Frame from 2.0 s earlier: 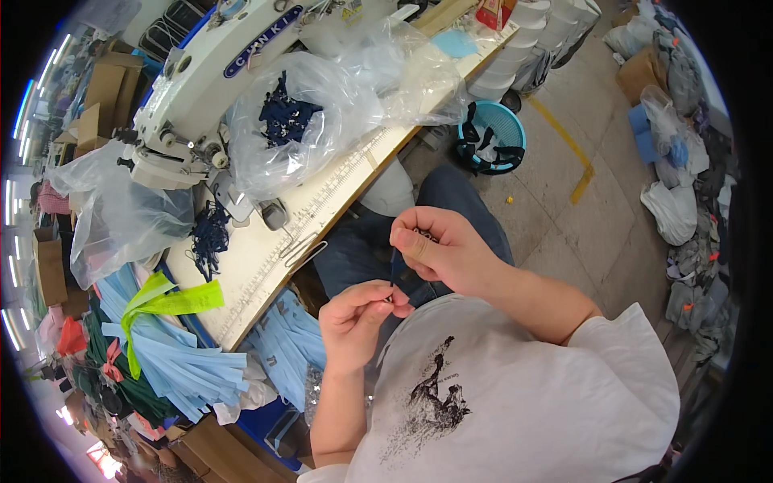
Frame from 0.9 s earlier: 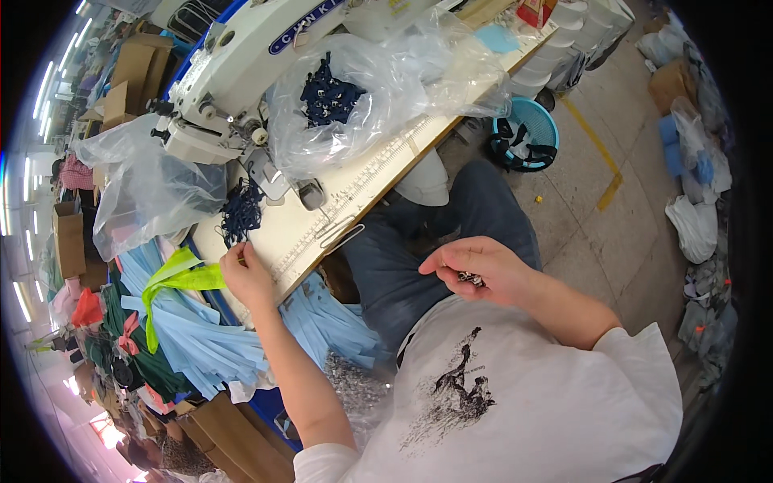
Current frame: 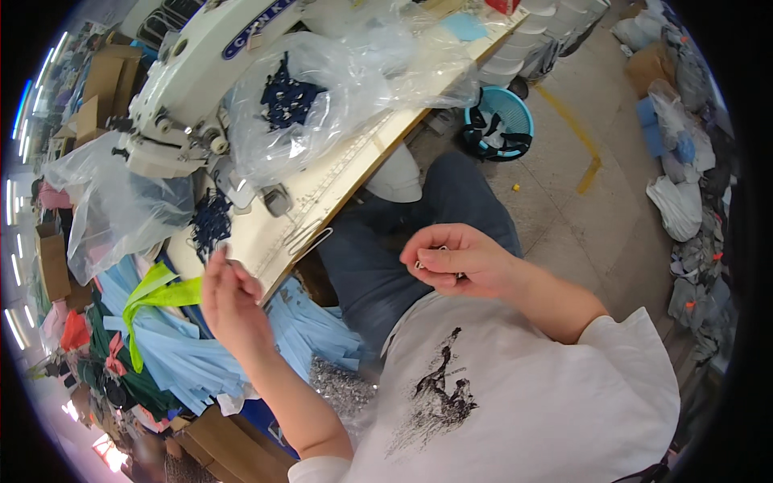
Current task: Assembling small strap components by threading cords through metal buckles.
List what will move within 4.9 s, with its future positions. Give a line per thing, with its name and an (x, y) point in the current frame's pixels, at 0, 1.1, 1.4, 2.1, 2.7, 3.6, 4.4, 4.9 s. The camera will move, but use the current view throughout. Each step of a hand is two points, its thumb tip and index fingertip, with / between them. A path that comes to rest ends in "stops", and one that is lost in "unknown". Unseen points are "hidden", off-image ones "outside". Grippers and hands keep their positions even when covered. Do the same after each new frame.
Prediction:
navy cord: hidden (394, 275) (399, 279) (409, 280) (392, 270) (398, 270) (395, 278) (394, 284)
small metal buckle: (418, 264) (413, 265) (414, 274) (412, 280) (398, 266) (404, 263) hidden hidden
left hand: (227, 268)/(224, 248) (388, 285)/(389, 277) (393, 288)/(394, 285) (403, 290)/(401, 289) (389, 277)/(390, 274) (395, 281)/(393, 274) stops
right hand: (425, 251)/(413, 265) (420, 250)/(413, 266) (416, 260)/(410, 273) (412, 267)/(407, 274) (406, 280)/(393, 262) (414, 278)/(401, 260) (416, 272)/(399, 264) (413, 270)/(404, 268)

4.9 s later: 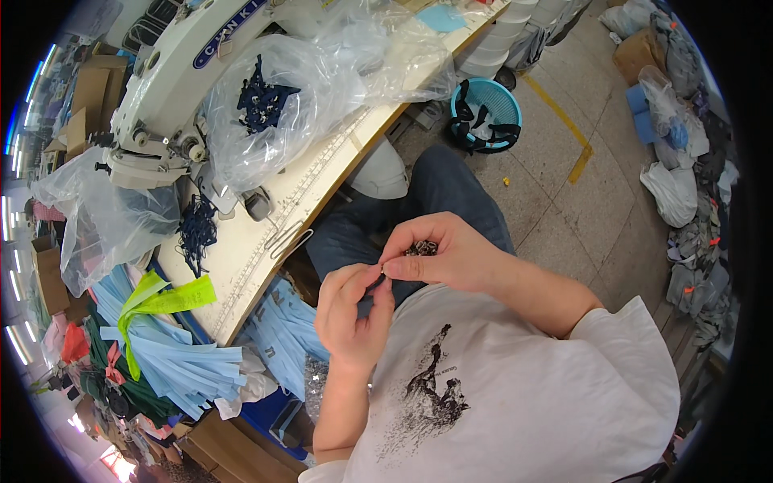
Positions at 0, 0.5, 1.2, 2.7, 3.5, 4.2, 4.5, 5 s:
handful of metal buckles: (422, 249) (424, 240) (424, 247) (437, 219) (449, 221) (440, 225) (428, 227) (434, 228)
navy cord: (374, 284) (379, 274) (382, 257) (389, 245) (399, 247) (391, 252) (385, 257) (385, 249)
left hand: (380, 279)/(374, 269) (380, 283)/(370, 274) (380, 278)/(374, 261) (378, 275)/(371, 260) (395, 277)/(383, 264) (385, 277)/(366, 265) (387, 291)/(373, 279) (378, 280)/(370, 263)
right hand: (393, 269)/(384, 267) (394, 249)/(390, 254) (394, 256)/(392, 258) (405, 222)/(397, 230) (419, 217)/(409, 227) (411, 222)/(400, 230) (397, 222)/(390, 233) (402, 229)/(397, 233)

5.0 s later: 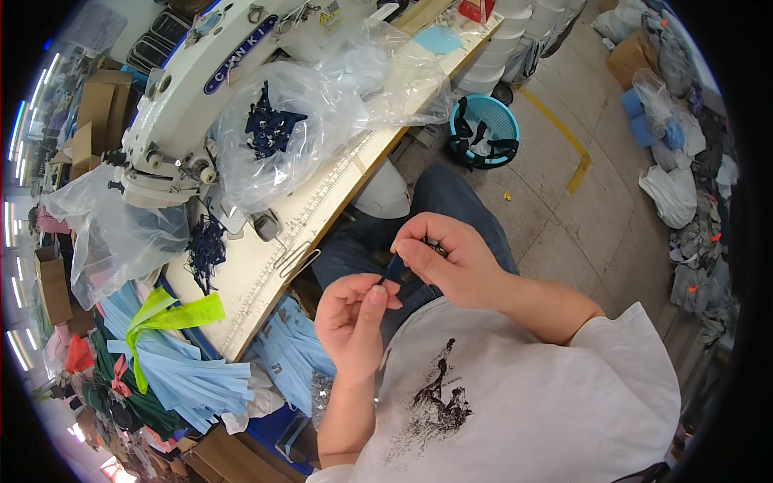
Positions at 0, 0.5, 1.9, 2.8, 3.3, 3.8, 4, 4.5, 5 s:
handful of metal buckles: (435, 246) (431, 248) hidden hidden hidden hidden hidden hidden (440, 274)
left hand: (382, 296)/(375, 281) (382, 307)/(372, 291) outside unknown
right hand: (404, 248)/(400, 252) (401, 248)/(393, 258) (408, 242)/(395, 250) (432, 228)/(419, 239) (417, 208)/(408, 219) (439, 229)/(436, 243) (412, 216)/(406, 226) (411, 247)/(406, 255) (418, 253)/(410, 264)

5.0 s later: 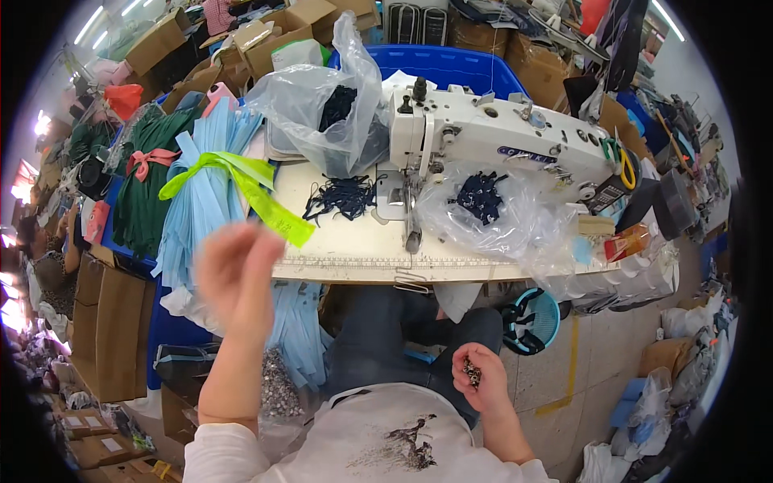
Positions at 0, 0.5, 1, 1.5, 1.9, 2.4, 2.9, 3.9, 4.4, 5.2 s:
handful of metal buckles: (471, 373) (462, 376) (465, 372) (480, 372) (490, 373) (499, 351) (491, 349) (480, 352) stops
navy cord: hidden hidden hidden (433, 319) (452, 335) (460, 345) (460, 338) (452, 343) stops
small metal buckle: hidden hidden hidden (464, 348) (479, 348) (480, 346) (471, 345) (455, 345) stops
left hand: (270, 246)/(263, 232) (302, 212)/(298, 211) (304, 199)/(304, 192) (424, 320)/(434, 310) (443, 339)/(450, 328) (452, 341)/(456, 343) (449, 347)/(456, 335) (445, 352)/(447, 338) (445, 350)/(444, 345) (443, 352)/(446, 345)
right hand: (471, 350)/(460, 352) (459, 362)/(449, 359) (460, 350)/(453, 350) (473, 349)/(464, 343) (489, 345)/(479, 341) (489, 347)/(481, 338) (479, 348)/(474, 339) (460, 355)/(457, 343) stops

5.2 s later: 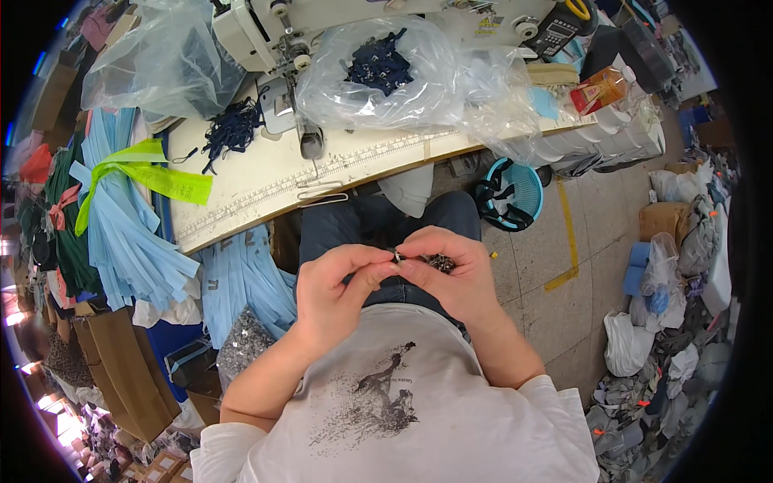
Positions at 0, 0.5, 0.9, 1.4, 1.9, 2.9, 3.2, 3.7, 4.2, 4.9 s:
handful of metal buckles: (440, 262) (439, 260) (437, 261) (439, 262) (441, 251) (435, 274) (430, 277) (437, 271) (436, 260) (451, 243)
navy cord: (394, 256) hidden hidden hidden (387, 271) (391, 270) (385, 272) (386, 266) (392, 258) (409, 249)
small metal buckle: (397, 256) (401, 252) (399, 258) (395, 266) (381, 269) hidden hidden hidden (385, 258) (394, 262)
left hand: (386, 268)/(386, 259) (394, 276)/(395, 260) (391, 274)/(392, 259) (388, 274)/(391, 259) (378, 280)/(384, 258) (390, 281)/(387, 268) (392, 285)/(388, 271) (393, 279)/(388, 265) (389, 268)/(386, 249) (398, 273)/(398, 251)
right hand: (405, 267)/(402, 253) (407, 266)/(404, 256) (404, 270)/(401, 258) (406, 264)/(403, 259) (416, 250)/(410, 250) (405, 269)/(411, 261) (400, 276)/(404, 267) (402, 271)/(406, 261) (405, 264)/(403, 258) (425, 237)/(421, 236)

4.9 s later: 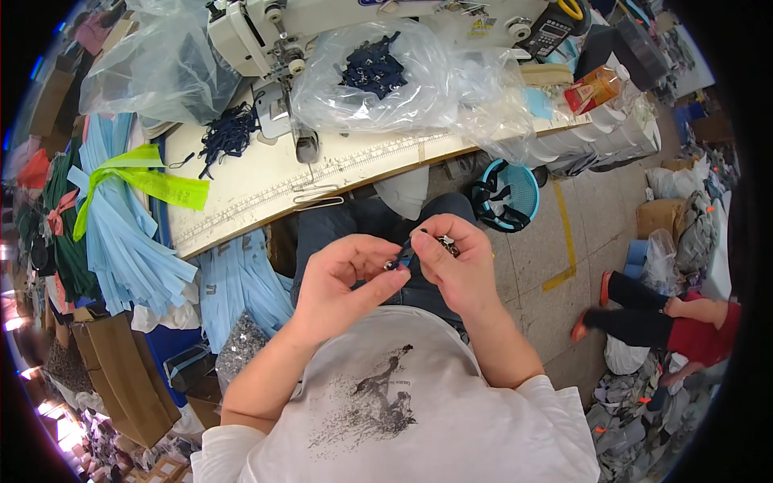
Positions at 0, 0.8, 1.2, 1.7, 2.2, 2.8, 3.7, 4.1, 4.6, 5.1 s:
handful of metal buckles: (447, 245) (459, 252) (445, 236) (416, 270) (396, 292) (427, 292) (484, 288) (475, 288) (435, 272) (430, 280)
navy cord: hidden hidden hidden hidden hidden hidden hidden (418, 293) (387, 278) (383, 273)
small metal buckle: hidden hidden hidden hidden hidden hidden (467, 294) (448, 291) (405, 278) (388, 276)
left hand: (394, 275)/(394, 253) (392, 278)/(390, 251) (383, 281)/(380, 265) (280, 214)/(277, 201) (206, 173)/(204, 174) (165, 156)/(162, 151) (438, 308)/(440, 300) (411, 303)/(418, 294) (381, 289)/(380, 285) (377, 283)/(375, 281)
right hand: (420, 239)/(417, 239) (429, 245)/(426, 242) (418, 230)/(412, 230) (428, 52)/(410, 55) (384, 267)/(374, 277) (367, 300)/(353, 312) (476, 301)/(465, 289) (455, 294)/(445, 286) (416, 278)/(402, 269) (396, 280)/(384, 265)

